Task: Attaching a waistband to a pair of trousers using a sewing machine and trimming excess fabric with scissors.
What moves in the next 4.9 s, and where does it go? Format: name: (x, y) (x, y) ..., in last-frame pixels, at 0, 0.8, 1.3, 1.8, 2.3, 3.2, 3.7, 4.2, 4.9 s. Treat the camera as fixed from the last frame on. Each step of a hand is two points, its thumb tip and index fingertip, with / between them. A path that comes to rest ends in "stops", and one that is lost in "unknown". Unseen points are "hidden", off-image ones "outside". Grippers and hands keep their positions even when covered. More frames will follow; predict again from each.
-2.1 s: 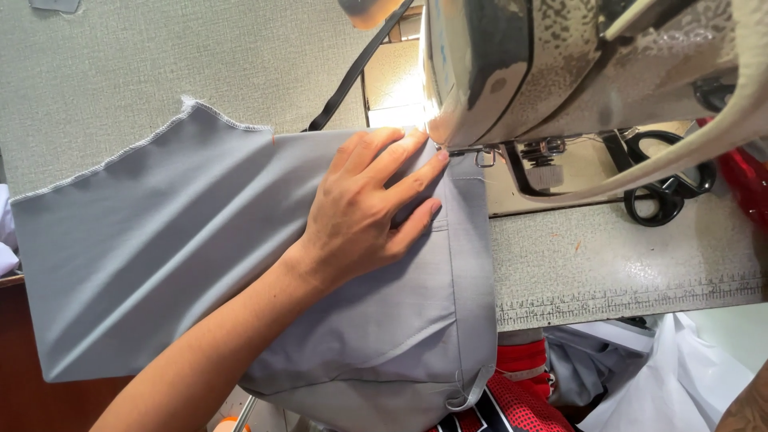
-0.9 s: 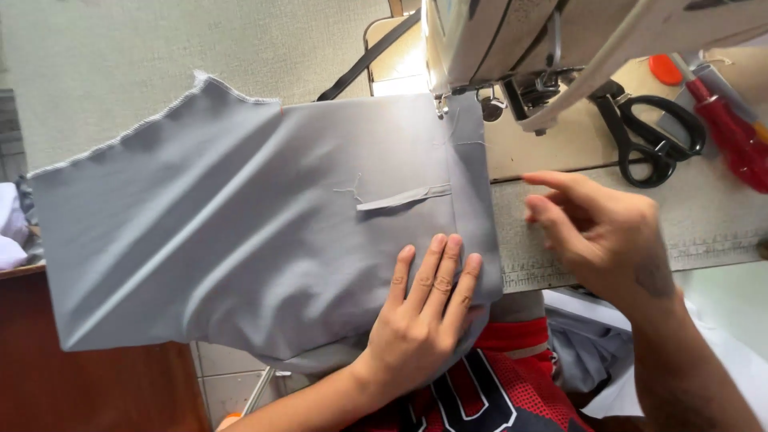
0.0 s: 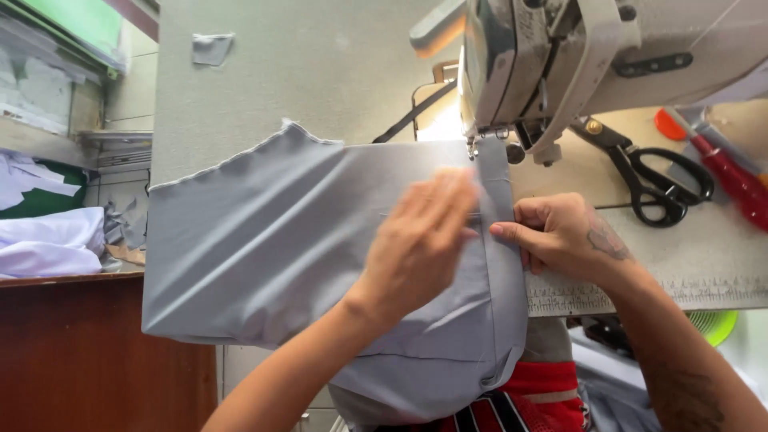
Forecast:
grey trousers: (348, 258) (329, 261) (342, 259) (350, 247) (342, 238) (345, 232) (349, 220) (343, 213) (331, 228)
left hand: (471, 236)/(470, 197) (485, 322)/(498, 285) (482, 256)/(487, 214) (481, 257)/(492, 211) (487, 258)/(490, 210) (459, 209)/(475, 175) (458, 193)/(474, 163) (458, 182)/(470, 148) (474, 315)/(499, 286)
right hand: (494, 230)/(534, 253) (474, 239)/(500, 248) (475, 234)/(484, 243) (477, 229)/(481, 240) (489, 243)/(485, 249) (474, 231)/(488, 195) (473, 214)/(488, 181) (475, 201)/(487, 169) (495, 234)/(516, 197)

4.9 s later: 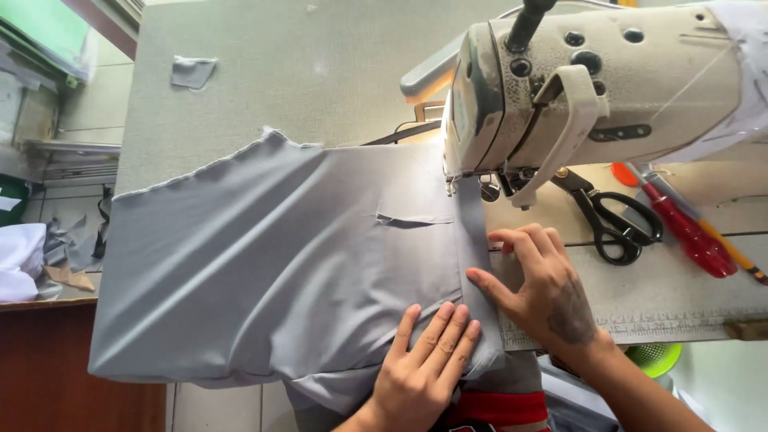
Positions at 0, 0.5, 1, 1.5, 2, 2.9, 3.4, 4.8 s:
grey trousers: (310, 266) (304, 276) (310, 275) (322, 265) (326, 246) (320, 247) (318, 233) (297, 272)
left hand: (454, 358)/(477, 327) (461, 368)/(487, 339) (456, 300)/(463, 257) (452, 290)/(462, 257) (457, 288)/(465, 251) (440, 289)/(456, 253) (436, 251)/(451, 223) (420, 385)/(410, 334)
right hand: (472, 274)/(491, 239) (455, 266)/(460, 267) (460, 263)/(452, 262) (450, 282)/(452, 293) (472, 307)/(462, 315) (460, 292)/(467, 272) (456, 257)/(463, 240) (480, 326)/(457, 320)

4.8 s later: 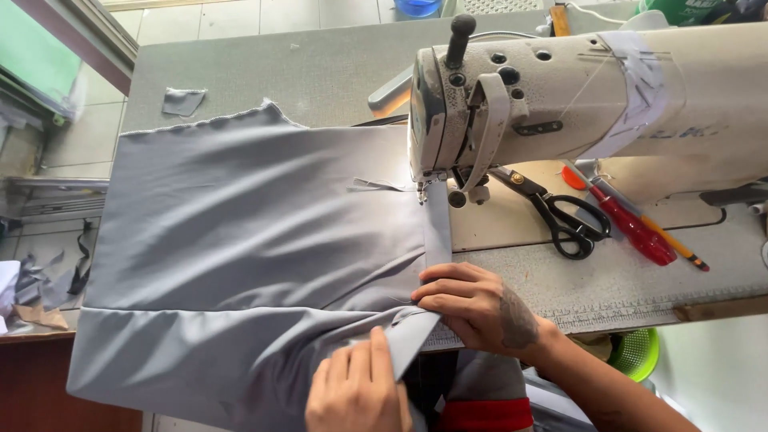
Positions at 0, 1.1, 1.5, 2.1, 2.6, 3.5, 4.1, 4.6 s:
left hand: (389, 376)/(378, 327) (406, 372)/(429, 345) (257, 265)/(285, 241) (358, 359)/(378, 318) (437, 346)/(383, 274) (421, 337)/(427, 335) (421, 350)/(426, 347) (424, 347)/(429, 342)
right hand: (438, 310)/(419, 309) (433, 301)/(417, 297) (419, 294)/(418, 297) (411, 314)/(405, 314) (429, 310)/(464, 318) (443, 246)/(448, 249) (416, 253)/(422, 262) (415, 259)/(416, 258)

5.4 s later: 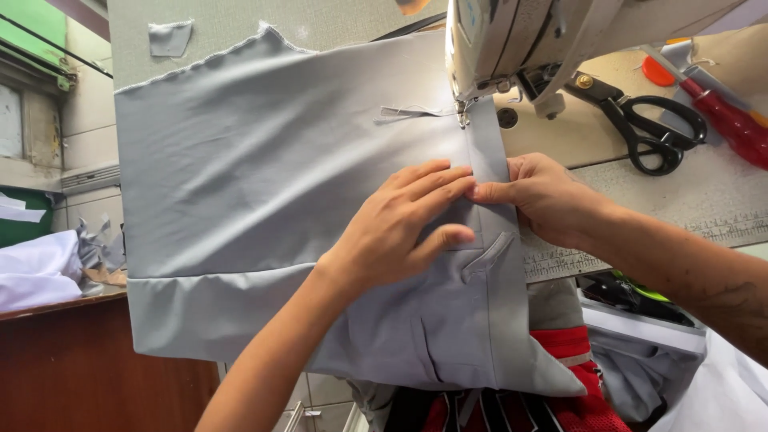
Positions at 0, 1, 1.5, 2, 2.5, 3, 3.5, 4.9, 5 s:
grey trousers: (318, 218) (314, 204) (321, 204) (318, 198) (318, 182) (322, 172) (307, 192) (287, 214) (278, 225)
left hand: (472, 244)/(474, 182) (475, 233)/(473, 183) (464, 239)/(475, 197) (460, 237)/(472, 192) (452, 209)/(466, 166) (457, 187)/(463, 142) (528, 320)/(544, 314) (426, 325)/(437, 289) (439, 328)/(408, 263)
right hand: (472, 192)/(462, 191) (476, 239)/(484, 219) (483, 243)/(487, 222) (480, 240)/(483, 218) (472, 212)/(476, 193) (472, 183)/(472, 167) (519, 227)/(479, 241) (481, 237)/(477, 231) (477, 249)/(475, 240)

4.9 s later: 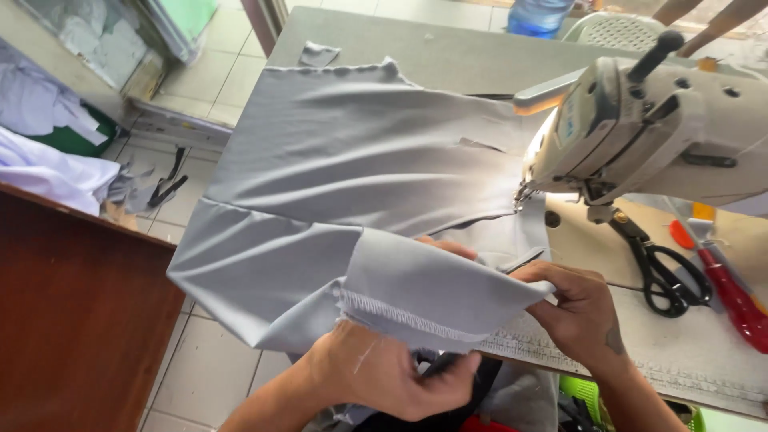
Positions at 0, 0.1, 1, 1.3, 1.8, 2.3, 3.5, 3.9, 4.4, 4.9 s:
grey trousers: (366, 210) (362, 213) (400, 208) (406, 212) (387, 225) (380, 223) (377, 219) (373, 221) (371, 225) (377, 222)
black tailor's scissors: (643, 256) (643, 256) (643, 256) (643, 256) (643, 256) (643, 256) (643, 256) (644, 273) (615, 408) (576, 401)
left hand: (445, 342)/(466, 315) (463, 342)/(460, 277) (507, 350)/(534, 327) (518, 363)/(531, 363) (508, 407)/(520, 394) (501, 404)/(509, 389) (492, 391)/(504, 385) (493, 394)/(501, 387) (488, 386)/(485, 396) (493, 378)/(488, 388)
right hand: (509, 295)/(506, 290) (504, 302)/(504, 294) (525, 340)/(516, 336) (537, 342)/(511, 334) (505, 285)/(503, 285) (529, 249)/(535, 253) (512, 309)/(511, 306) (640, 307)/(660, 277) outside/(620, 430) outside

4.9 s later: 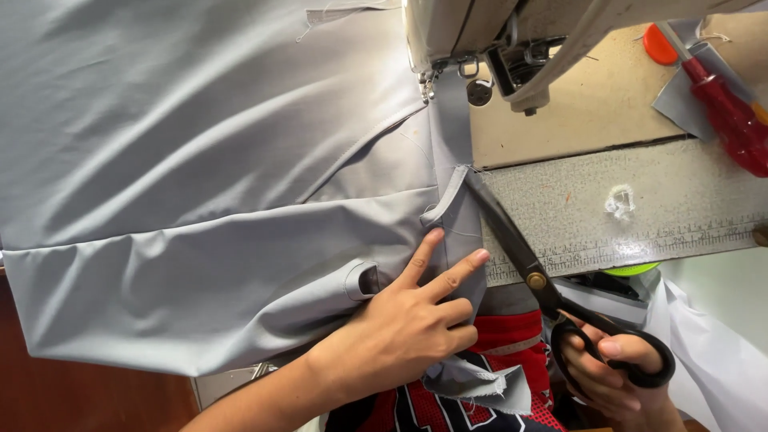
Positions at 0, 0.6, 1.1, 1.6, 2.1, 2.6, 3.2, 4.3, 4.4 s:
grey trousers: (246, 192) (247, 187) (245, 187) (248, 188) (250, 198) (255, 193) (242, 191) (250, 144) (253, 136)
black tailor's scissors: (552, 300) (544, 290) (620, 226) (653, 104) stops
left hand: (453, 325)/(451, 337) (448, 319)/(459, 332) (457, 307)/(453, 330) (445, 331)/(451, 345) (467, 382)/(466, 389) (466, 378)/(458, 386) (430, 237)/(444, 180) (405, 186)/(426, 145) (404, 177)/(423, 137)
right hand: (600, 347)/(583, 351) (589, 340)/(577, 342) (605, 282)/(623, 270) (442, 253)/(408, 250) (439, 229)/(440, 233) (438, 239)/(510, 228) (432, 232)/(450, 199) (424, 185)/(450, 157) (425, 176)/(451, 149)

